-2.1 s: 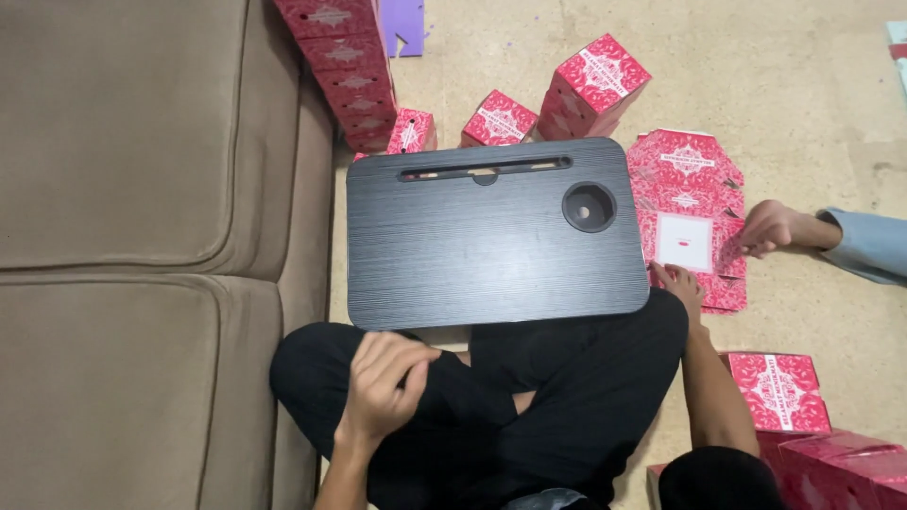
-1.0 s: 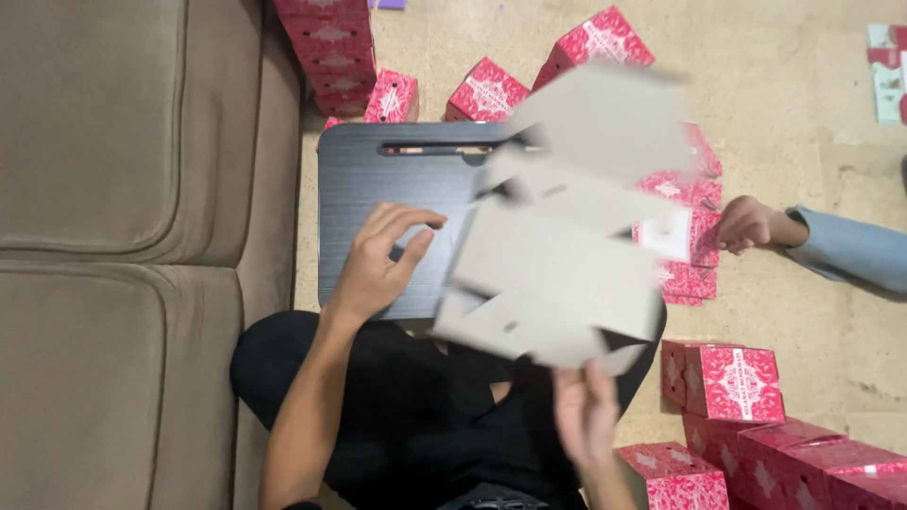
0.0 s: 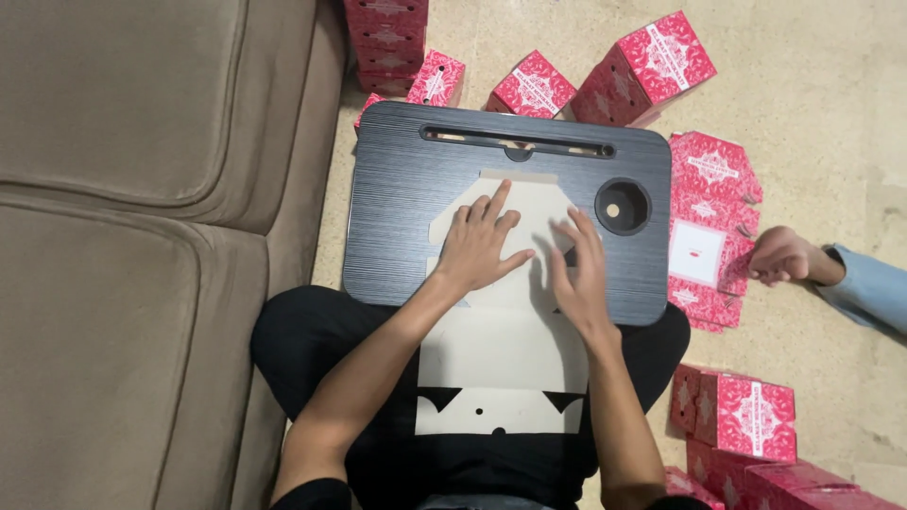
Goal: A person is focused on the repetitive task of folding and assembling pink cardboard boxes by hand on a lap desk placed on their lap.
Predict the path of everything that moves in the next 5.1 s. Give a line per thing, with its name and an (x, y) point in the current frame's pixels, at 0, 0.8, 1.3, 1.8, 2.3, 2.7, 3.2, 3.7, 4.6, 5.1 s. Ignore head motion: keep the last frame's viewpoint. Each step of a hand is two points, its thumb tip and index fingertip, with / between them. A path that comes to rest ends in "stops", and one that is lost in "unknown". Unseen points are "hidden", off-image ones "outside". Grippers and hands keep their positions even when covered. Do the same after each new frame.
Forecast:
left hand: (535, 255)/(510, 225) (517, 233)/(515, 213) (517, 233)/(511, 216) (515, 234)/(522, 189) (515, 230)/(512, 186) (514, 231)/(511, 187) (513, 237)/(510, 190) (515, 242)/(511, 192) (518, 230)/(522, 210) (539, 234)/(546, 200)
right hand: (556, 252)/(556, 228) (536, 212)/(534, 163) (537, 213)/(524, 191) (560, 209)/(552, 183) (578, 195)/(575, 192) (522, 195)/(515, 177) (517, 194)/(513, 177) (519, 190)/(516, 170) (588, 223)/(585, 216) (580, 238)/(583, 207)

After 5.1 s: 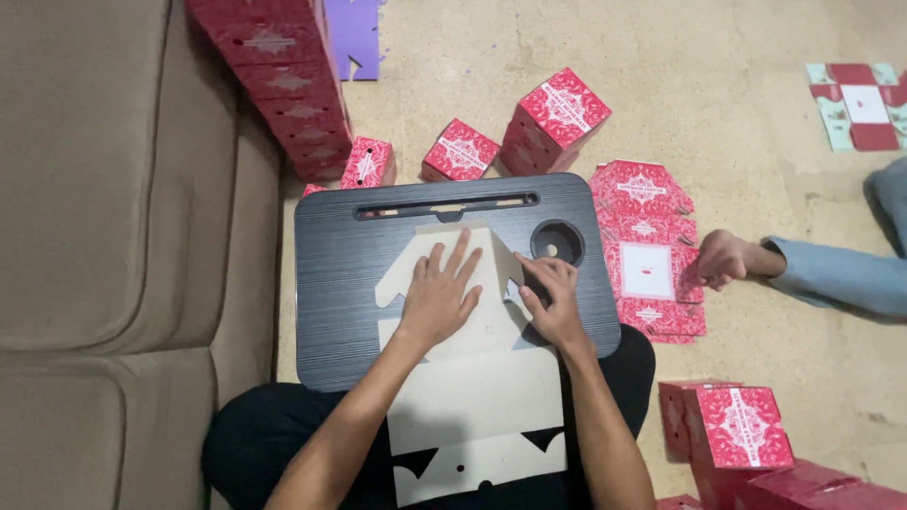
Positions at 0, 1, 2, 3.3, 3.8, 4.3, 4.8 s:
right hand: (521, 284)/(517, 254) (500, 292)/(489, 281) (493, 232)/(529, 202) (499, 287)/(496, 268) (499, 237)/(514, 219) (493, 244)/(518, 200) (497, 292)/(516, 228)

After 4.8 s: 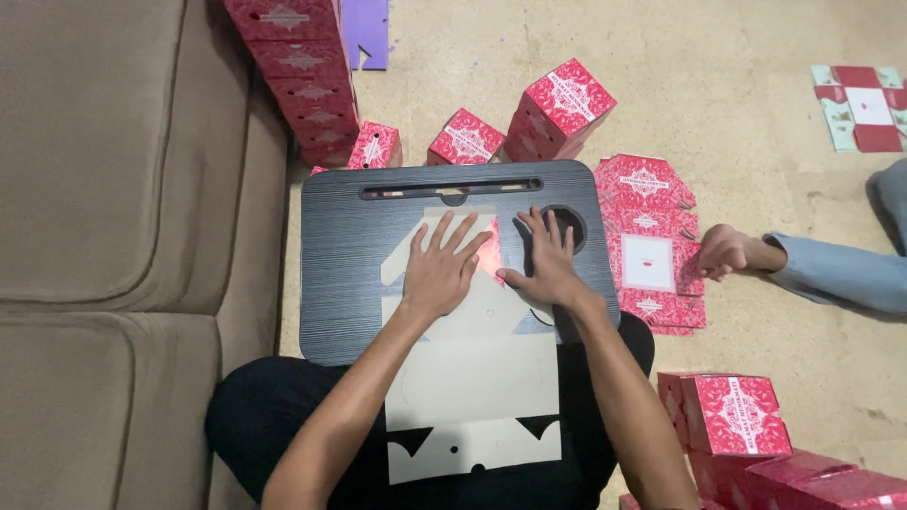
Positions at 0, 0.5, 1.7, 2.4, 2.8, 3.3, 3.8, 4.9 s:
left hand: (476, 256)/(492, 233) (475, 255)/(487, 224) (432, 248)/(406, 229) (417, 241)/(391, 232) (420, 250)/(433, 231) (453, 265)/(449, 232) (430, 258)/(442, 243) (435, 279)/(437, 234)
right hand: (496, 275)/(518, 214) (494, 293)/(491, 265) (451, 293)/(468, 251) (452, 289)/(459, 253) (453, 289)/(462, 244) (453, 292)/(462, 254) stops

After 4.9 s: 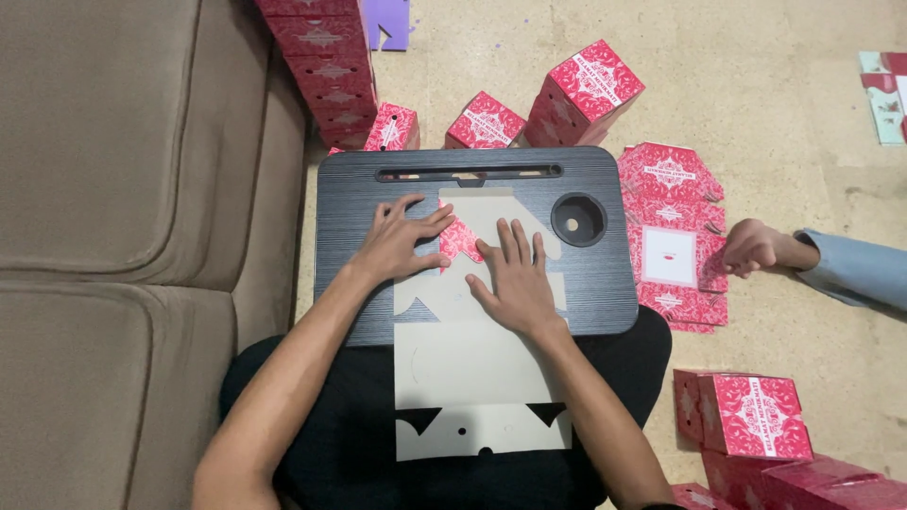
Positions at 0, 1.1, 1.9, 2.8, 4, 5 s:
left hand: (450, 264)/(453, 219) (460, 258)/(455, 205) (455, 226)/(447, 189) (461, 267)/(450, 186) (456, 260)/(447, 192) (455, 264)/(455, 197)

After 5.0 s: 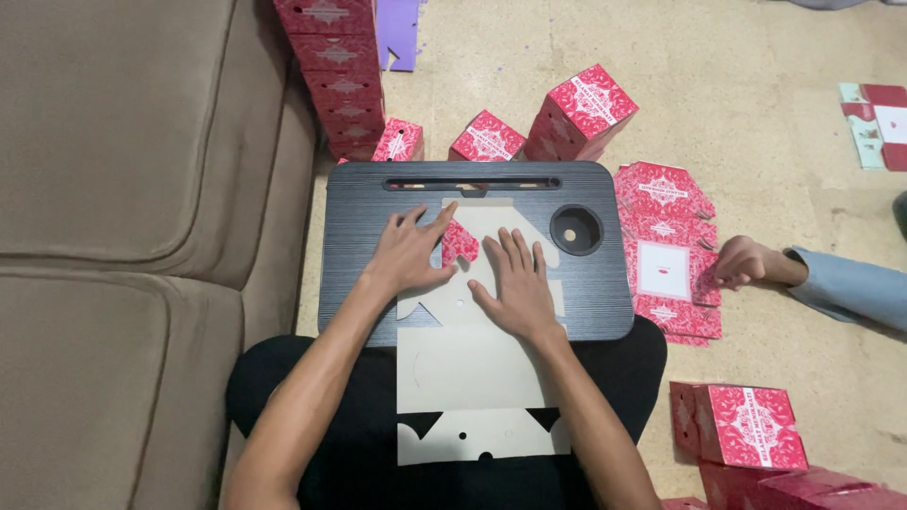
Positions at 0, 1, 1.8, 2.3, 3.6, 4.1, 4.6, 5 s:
flat pink cardboard box blank: (480, 327) (501, 300) (483, 316) stops
left hand: (456, 269)/(458, 204) (438, 231)/(456, 212) (500, 312)/(522, 290) (507, 310)/(518, 293) (508, 311)/(508, 298) (502, 308)/(522, 284) (503, 310)/(521, 284) (508, 314)/(509, 296)
right hand: (466, 279)/(486, 240) (564, 236)/(573, 219) (552, 265)/(525, 260) (455, 230)/(495, 175) (442, 231)/(483, 169) (486, 233)/(527, 176) (504, 230)/(529, 183) (443, 226)/(475, 169)

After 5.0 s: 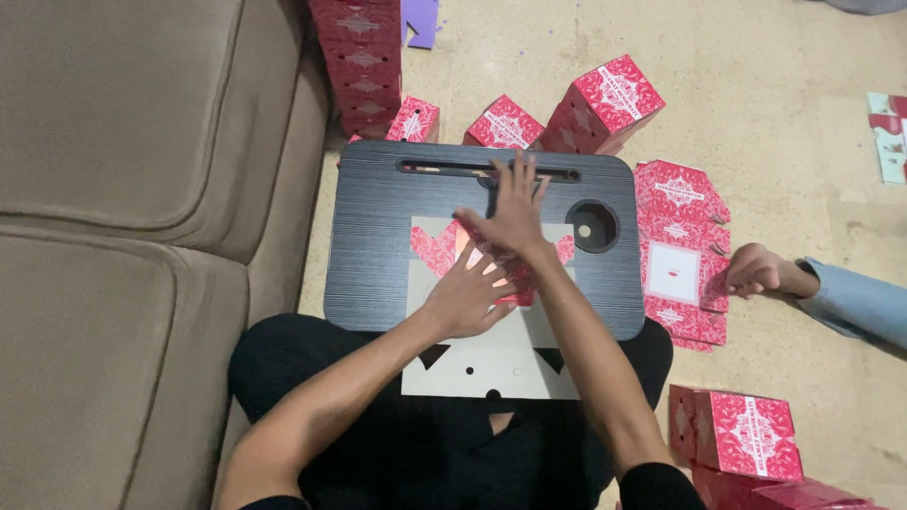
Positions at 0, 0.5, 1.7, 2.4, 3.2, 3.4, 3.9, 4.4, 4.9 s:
flat pink cardboard box blank: (492, 309) (491, 308) (491, 306) (482, 303) (486, 280) (487, 283) (488, 284) (490, 286) (495, 288)
left hand: (519, 308)/(520, 291) (518, 302)/(524, 284) (514, 307)/(534, 281) (514, 273)/(531, 242) (514, 305)/(529, 261) (516, 308)/(528, 262) (514, 271)/(508, 243) (512, 273)/(510, 232) (512, 280)/(521, 251)
right hand: (457, 214)/(494, 157) (469, 220)/(511, 159) (518, 222)/(574, 170) (537, 343)/(548, 306) (545, 274)/(573, 254) (555, 268)/(575, 248) (530, 270)/(517, 246) (516, 274)/(511, 256) (534, 226)/(576, 189)

